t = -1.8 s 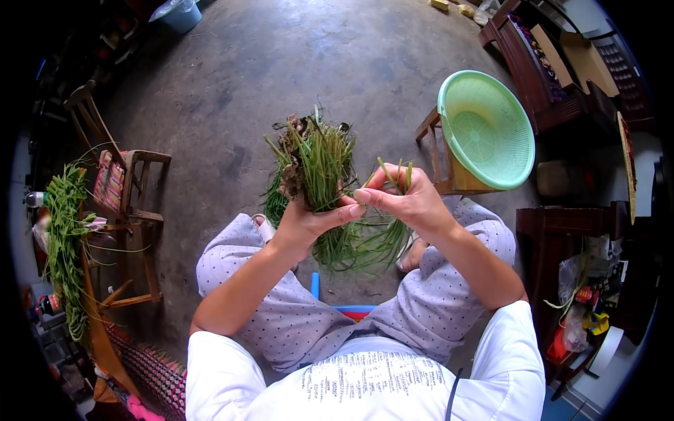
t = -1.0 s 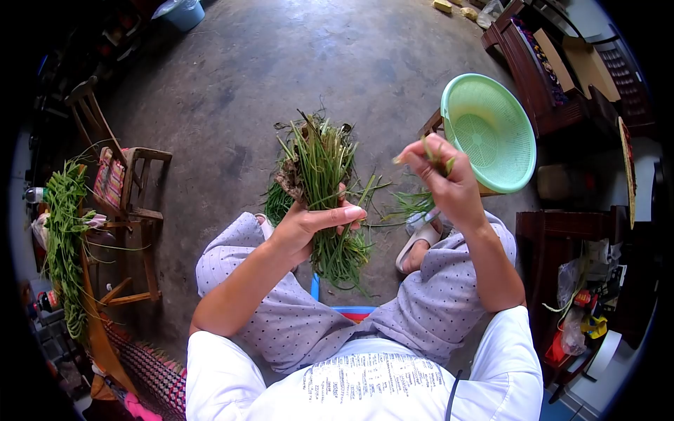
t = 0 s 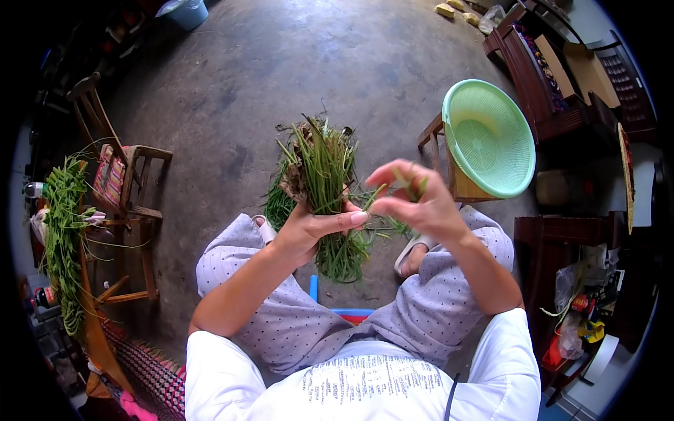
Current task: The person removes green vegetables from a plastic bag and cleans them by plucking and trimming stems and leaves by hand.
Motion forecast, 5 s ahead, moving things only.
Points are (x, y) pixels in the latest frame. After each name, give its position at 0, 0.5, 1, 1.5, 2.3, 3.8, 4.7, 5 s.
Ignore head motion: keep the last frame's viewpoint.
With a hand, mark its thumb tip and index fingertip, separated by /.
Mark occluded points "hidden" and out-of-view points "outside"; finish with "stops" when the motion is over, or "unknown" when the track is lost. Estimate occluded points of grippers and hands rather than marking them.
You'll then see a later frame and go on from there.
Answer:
large bunch of untrimmed chives: (326, 197) (328, 196) (330, 199) (331, 196) (327, 194) (338, 203) (332, 199) (308, 196)
small bunch of cleaned chives: (412, 201) (408, 203) (416, 196) (424, 193) (414, 197) (418, 191) (430, 180) (458, 174)
left hand: (361, 216)/(353, 199) (362, 218)/(352, 198) (360, 219)/(355, 203) (361, 221)/(353, 199) (361, 220)/(349, 197) (359, 222)/(364, 198) (354, 202)/(359, 186) (322, 181)/(324, 176)
right hand: (376, 198)/(376, 186) (370, 205)/(372, 191) (384, 192)/(381, 194) (390, 187)/(393, 190) (384, 182)/(390, 188) (396, 157)/(390, 167) (398, 157)/(402, 164) (453, 126)/(454, 141)

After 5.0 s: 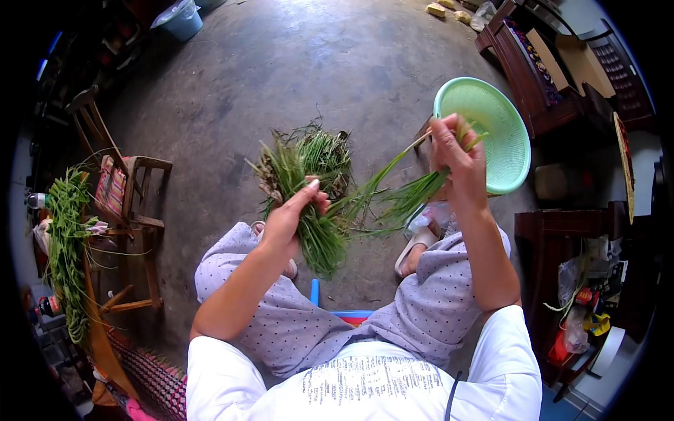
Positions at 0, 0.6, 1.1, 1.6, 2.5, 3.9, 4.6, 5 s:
large bunch of untrimmed chives: (300, 200) (271, 200) (310, 198) (311, 198) (307, 198) (315, 195) (316, 201) (301, 189)
small bunch of cleaned chives: (442, 172) (467, 164) (409, 179) (398, 185) (394, 190) (389, 203) (395, 202) (415, 213)
left hand: (313, 185)/(316, 180) (276, 167)/(278, 174) (342, 205)/(340, 197) (346, 208)/(344, 202) (338, 206)/(336, 200) (350, 214)/(345, 204) (345, 208)/(340, 200) (336, 202)/(326, 187)
right hand: (434, 124)/(437, 139) (485, 117)/(488, 132) (379, 158)/(393, 169) (365, 163)/(375, 174) (360, 183)/(367, 187) (354, 198)/(360, 202) (362, 200)/(367, 199) (390, 192)/(389, 194)

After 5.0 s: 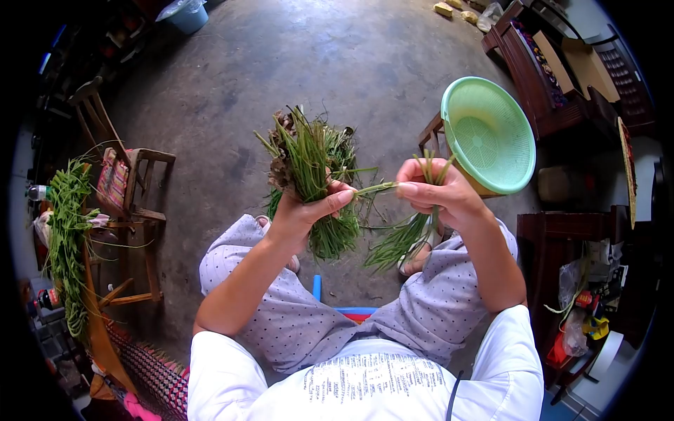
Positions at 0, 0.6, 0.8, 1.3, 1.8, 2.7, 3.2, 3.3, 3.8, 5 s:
large bunch of untrimmed chives: (312, 182) (299, 189) (299, 188) (314, 190) (335, 199) (328, 193) (339, 197) (340, 197) (333, 192) (323, 184)
small bunch of cleaned chives: (428, 208) (463, 198) (445, 201) (434, 190) (427, 186) (477, 162) (413, 191) (404, 195) (404, 199) (399, 190)
left hand: (348, 196)/(337, 180) (319, 172)/(318, 170) (317, 170)/(316, 169) (339, 184)/(331, 181) (359, 198)/(359, 192) (338, 186)/(355, 182) (349, 203)/(361, 200) (358, 208)/(364, 200) (355, 193)/(355, 186) (358, 197)/(355, 190)
right hand: (404, 187)/(402, 189) (479, 186)/(468, 186) (427, 195)/(417, 191) (406, 194)/(405, 169) (431, 141)/(422, 175) (486, 112)/(480, 122) (378, 182)/(377, 184) (370, 185)/(369, 189) (372, 181)/(373, 185) (367, 193)/(378, 195)

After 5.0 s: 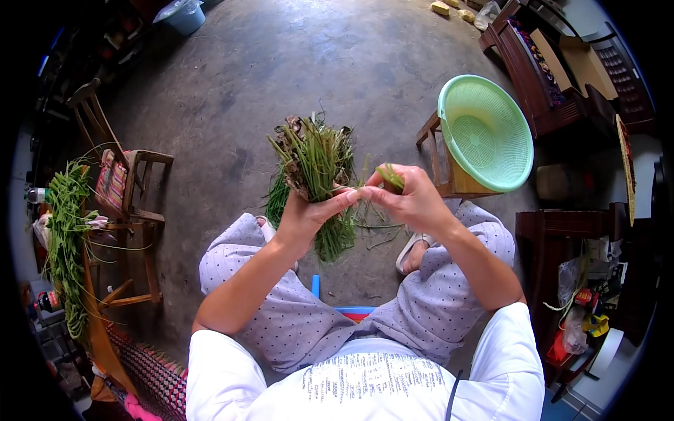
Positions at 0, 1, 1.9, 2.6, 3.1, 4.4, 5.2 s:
large bunch of untrimmed chives: (319, 184) (321, 186) (324, 194) (326, 194) (336, 197) (334, 196) (303, 185)
small bunch of cleaned chives: (395, 189) (401, 197) (419, 181) (414, 192) (413, 182) (443, 172) (432, 175)
left hand: (354, 197)/(352, 190) (354, 198)/(347, 188) (347, 199)/(347, 192) (357, 205)/(357, 200) (362, 207)/(364, 198) (356, 200)/(360, 196) (331, 178)/(331, 171)
right hand: (364, 193)/(374, 194) (363, 185)/(367, 187) (383, 174)/(386, 177) (379, 190)/(373, 184) (382, 160)/(389, 171) (441, 125)/(443, 129) (409, 148)/(411, 150)

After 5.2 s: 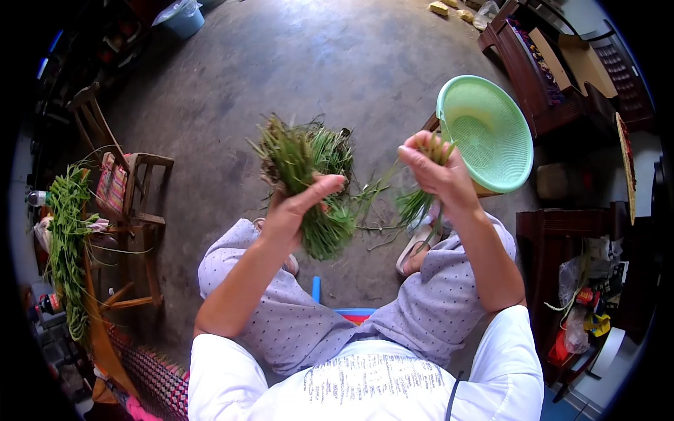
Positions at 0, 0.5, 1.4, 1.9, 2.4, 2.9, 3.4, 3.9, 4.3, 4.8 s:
large bunch of untrimmed chives: (300, 187) (319, 195) (321, 194) (318, 196) (320, 197) stops
small bunch of cleaned chives: (430, 177) (396, 195) (406, 189) (398, 192) (400, 192) (399, 194) (401, 194) (422, 180) (399, 196) (399, 196)
left hand: (328, 180)/(329, 174) (351, 203)/(344, 190) (356, 207)/(350, 196) (351, 203)/(347, 196) (353, 205)/(349, 200) stops
right hand: (406, 150)/(409, 152) (364, 184)/(363, 181) (371, 178)/(371, 179) (372, 179)/(370, 179) (370, 187)/(370, 181) (367, 190)/(368, 183) (367, 189)/(367, 185) (391, 160)/(396, 168) (361, 192)/(366, 192) (364, 196)/(363, 195)

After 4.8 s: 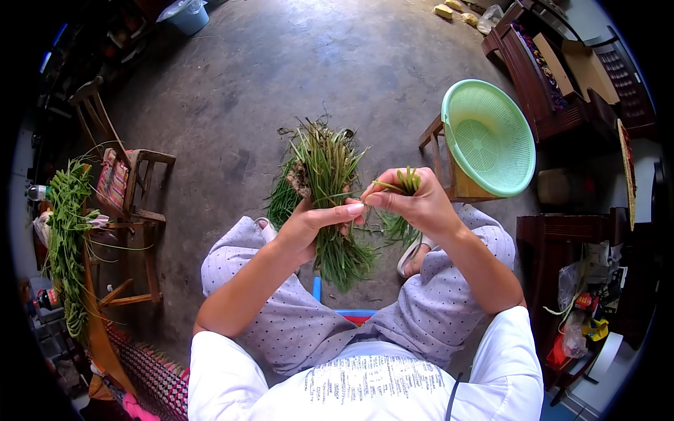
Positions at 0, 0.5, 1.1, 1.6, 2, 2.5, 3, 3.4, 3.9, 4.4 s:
small bunch of cleaned chives: (405, 198) (427, 184) (413, 189) (421, 181) (419, 182) (407, 193) (420, 179) (396, 201) (409, 185) (466, 151)
left hand: (357, 207)/(358, 202) (356, 206)/(357, 197) (356, 201)/(357, 192) (352, 200)/(356, 196) (353, 200)/(357, 198) (351, 197)/(352, 192) (346, 195)/(347, 190) (352, 203)/(353, 191) (363, 215)/(363, 195) (348, 204)/(351, 195)
right hand: (371, 197)/(370, 197) (405, 159)/(402, 167) (377, 177)/(376, 179) (383, 163)/(383, 164) (387, 158)/(386, 163) (371, 182)/(367, 180) (392, 156)/(397, 163) (370, 180)/(360, 190) (389, 154)/(380, 160) (458, 126)/(459, 124)

